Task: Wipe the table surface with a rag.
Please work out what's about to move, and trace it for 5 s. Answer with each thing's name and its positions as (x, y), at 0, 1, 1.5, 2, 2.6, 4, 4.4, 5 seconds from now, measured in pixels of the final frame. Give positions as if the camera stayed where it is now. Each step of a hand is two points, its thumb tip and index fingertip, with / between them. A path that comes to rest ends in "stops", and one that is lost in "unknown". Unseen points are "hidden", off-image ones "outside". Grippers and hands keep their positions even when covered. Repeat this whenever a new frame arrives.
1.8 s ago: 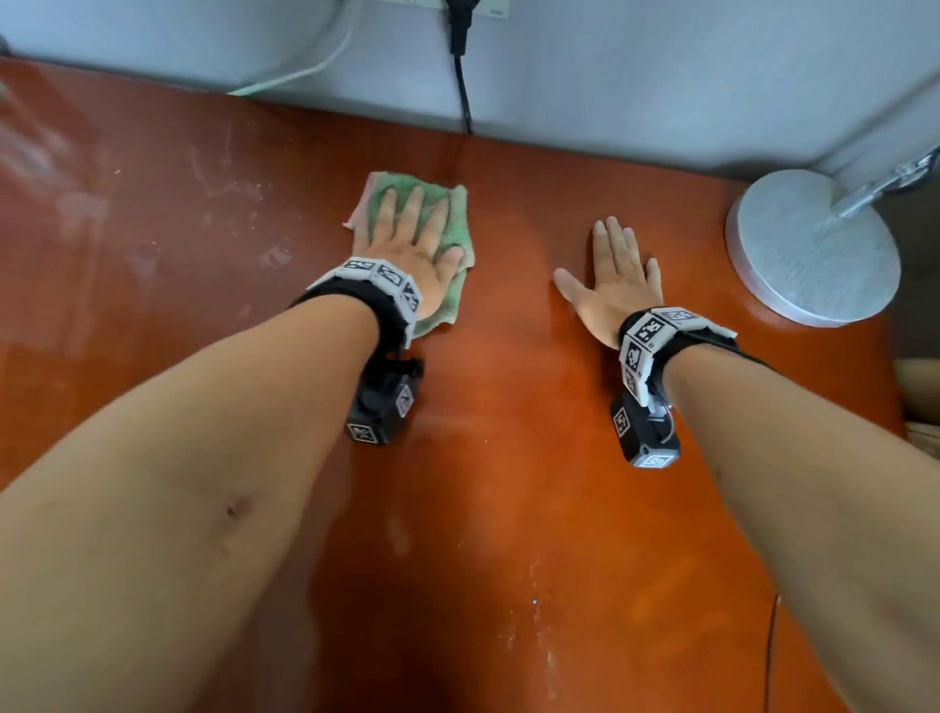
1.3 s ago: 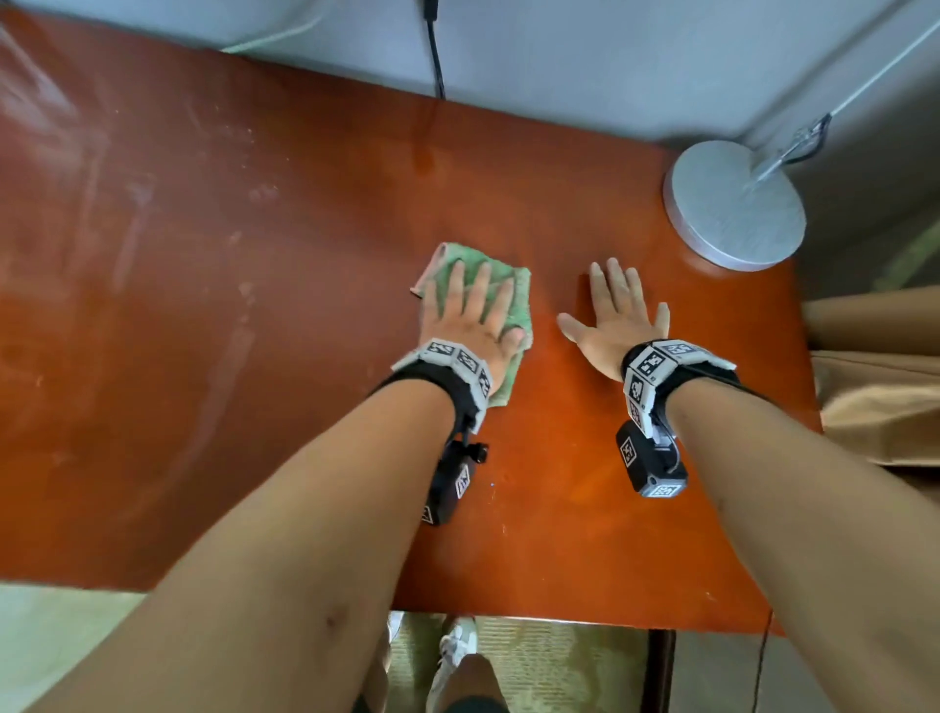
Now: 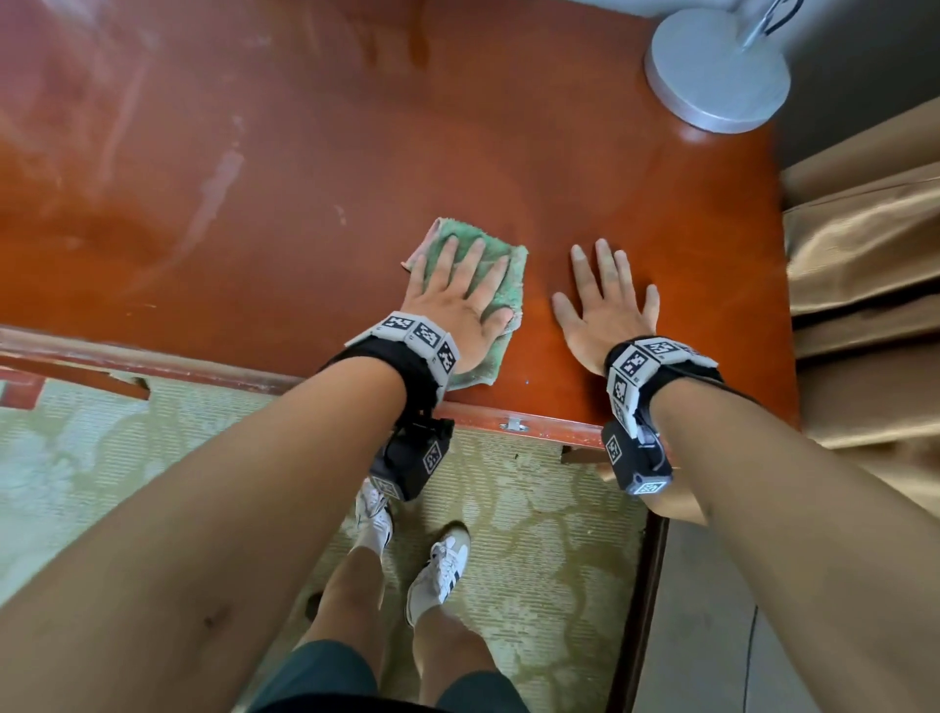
green rag: (467, 294) (372, 293) (255, 253) (313, 294) (215, 259) (251, 140) (303, 103) (319, 45)
left hand: (509, 306)/(503, 256) (414, 308)/(414, 255) (297, 258)/(293, 208) (356, 307)/(355, 255) (259, 262)/(255, 215) (293, 134)/(281, 92) (345, 99)/(333, 61) (358, 40)/(343, 4)
right hand: (561, 295)/(577, 251) (442, 286)/(463, 239) (373, 273)/(405, 231) (376, 271)/(403, 227) (372, 272)/(404, 228) (380, 198)/(418, 164) (358, 123)/(405, 84) (373, 55)/(388, 20)

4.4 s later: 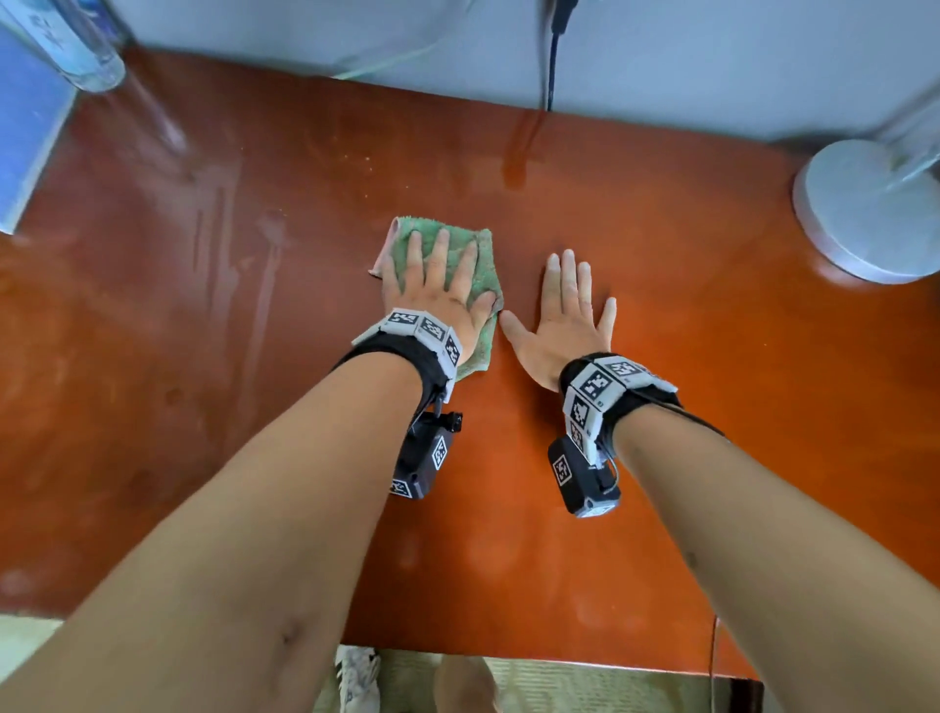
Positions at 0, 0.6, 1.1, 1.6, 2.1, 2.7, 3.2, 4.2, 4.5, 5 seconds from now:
green rag: (439, 288) (445, 214) (435, 143) (392, 139) (315, 136) (261, 106) (332, 159) (430, 273) (452, 302) (290, 300)
left hand: (491, 287)/(469, 238) (492, 210)/(468, 167) (479, 145)/(463, 103) (432, 133)/(416, 92) (358, 128)/(338, 89) (301, 99)/(280, 62) (367, 154)/(356, 113) (475, 275)/(458, 225) (498, 309)/(482, 255) (340, 292)/(317, 242)
right hand: (505, 312)/(549, 259) (506, 223)/(517, 179) (479, 180)/(491, 144) (458, 161)/(485, 130) (362, 148)/(396, 106) (354, 152)/(381, 117) (419, 132)/(427, 98) (530, 269)/(549, 225) (529, 292)/(549, 246) (443, 303)/(471, 252)

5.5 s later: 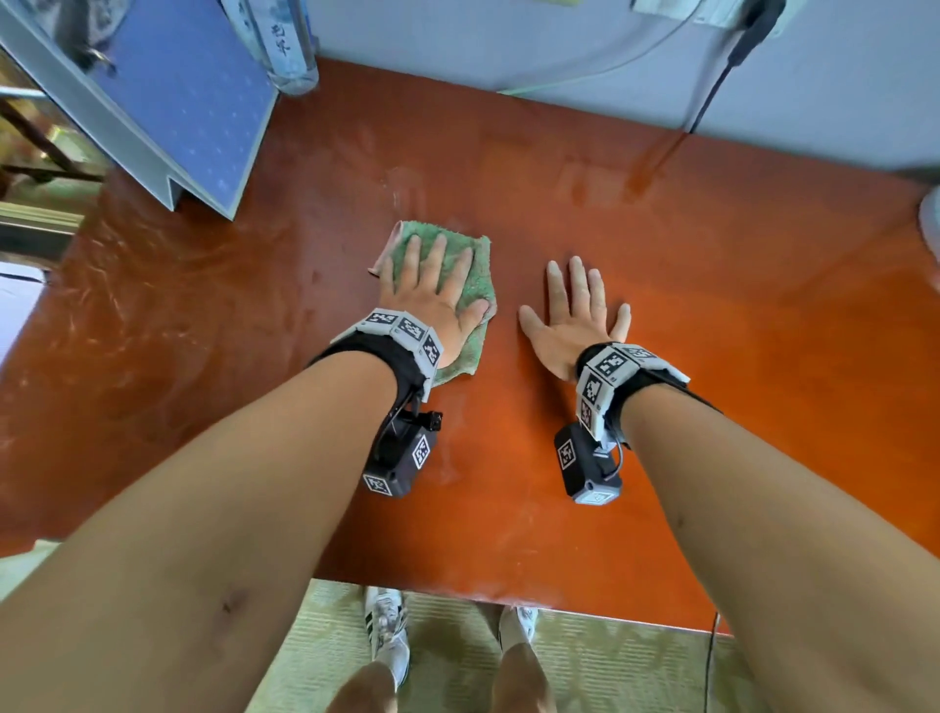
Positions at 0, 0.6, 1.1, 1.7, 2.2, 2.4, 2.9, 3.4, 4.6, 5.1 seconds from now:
green rag: (436, 295) (492, 352) (547, 424) (542, 509) (557, 525) (514, 518) (513, 509) (396, 489) (375, 466) (484, 467)
left hand: (482, 295)/(463, 245) (541, 359)/(522, 304) (602, 434)/(583, 375) (598, 527)/(577, 450) (616, 547)/(592, 471) (575, 546)/(550, 466) (577, 529)/(549, 451) (456, 504)/(434, 427) (425, 501)/(424, 422) (540, 504)/(535, 426)
right hand: (523, 310)/(550, 267) (562, 377)/(592, 307) (613, 450)/(654, 388) (615, 571)/(617, 423) (621, 571)/(613, 418) (621, 573)/(612, 419) (589, 556)/(607, 425) (573, 501)/(596, 438) (474, 476)/(503, 425) (615, 486)/(648, 444)

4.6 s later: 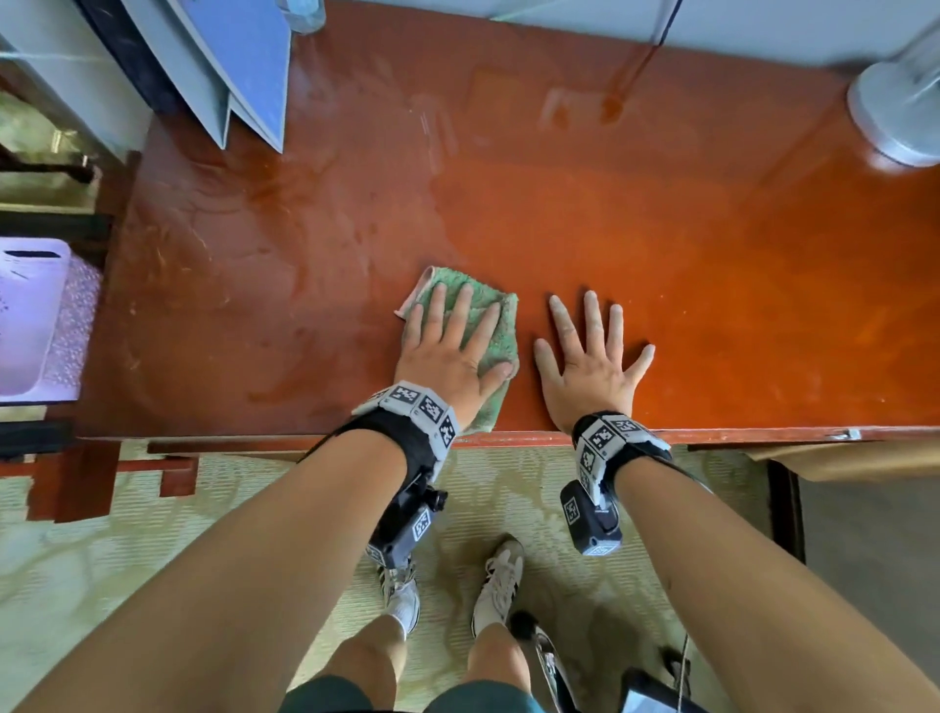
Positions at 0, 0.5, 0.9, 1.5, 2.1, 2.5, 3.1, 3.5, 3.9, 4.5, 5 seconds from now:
green rag: (461, 341) (547, 333) (665, 340) (701, 342) (599, 336) (665, 347) (508, 333) (399, 283) (422, 255) (465, 172) (450, 113)
left hand: (511, 358)/(495, 300) (599, 349)/(583, 293) (708, 369)/(702, 315) (624, 270)/(612, 219) (572, 273)/(568, 227) (530, 291)/(515, 245) (530, 340)/(519, 277) (457, 335)/(385, 230) (483, 297)/(405, 198) (523, 213)/(453, 124) (509, 144)/(434, 71)
right hand: (542, 340)/(557, 297) (656, 326)/(674, 292) (725, 342)/(740, 312) (686, 318)/(689, 280) (586, 311)/(598, 269) (659, 323)/(693, 297) (570, 289)/(571, 236) (495, 242)/(502, 195) (487, 249)/(501, 211) (527, 161)/(543, 129) (499, 115)/(508, 85)

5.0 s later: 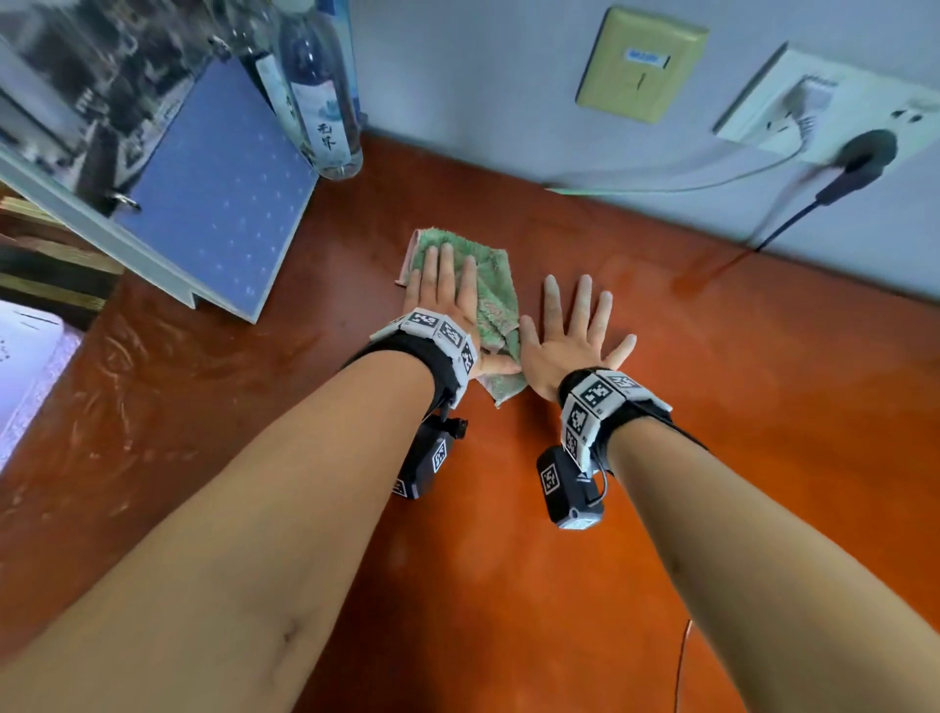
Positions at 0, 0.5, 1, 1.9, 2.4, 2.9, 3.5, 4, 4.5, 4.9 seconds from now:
green rag: (466, 306) (451, 247) (442, 193) (420, 231) (376, 270) (408, 238) (431, 181) (421, 213) (372, 249) (359, 296)
left hand: (525, 359)/(461, 252) (512, 286)/(444, 195) (495, 234)/(442, 148) (477, 264)/(402, 186) (438, 297)/(351, 220) (454, 283)/(397, 183) (490, 213)/(406, 137) (475, 245)/(395, 166) (424, 278)/(337, 204) (420, 328)/(325, 248)
right hand: (524, 319)/(548, 279) (521, 259)/(539, 223) (517, 241)/(539, 212) (515, 243)/(539, 211) (511, 252)/(534, 218) (515, 249)/(535, 218) (514, 248)/(536, 216) (513, 248)/(535, 217) (512, 251)/(533, 220) (507, 259)/(533, 227)

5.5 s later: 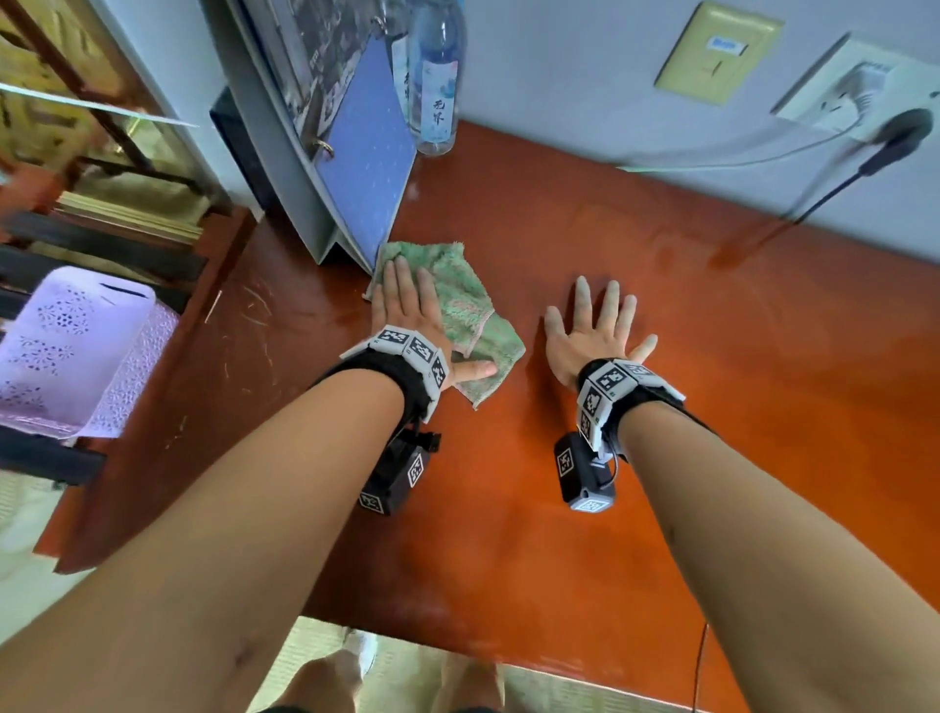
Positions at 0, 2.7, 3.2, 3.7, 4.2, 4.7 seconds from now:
green rag: (442, 316) (647, 266) (791, 277) (649, 301) (532, 365) (530, 363)
right hand: (554, 310)/(582, 278) (614, 251)/(626, 219) (732, 275)/(791, 254) (618, 283)/(632, 248) (494, 356)/(512, 311) (590, 380)/(622, 343)

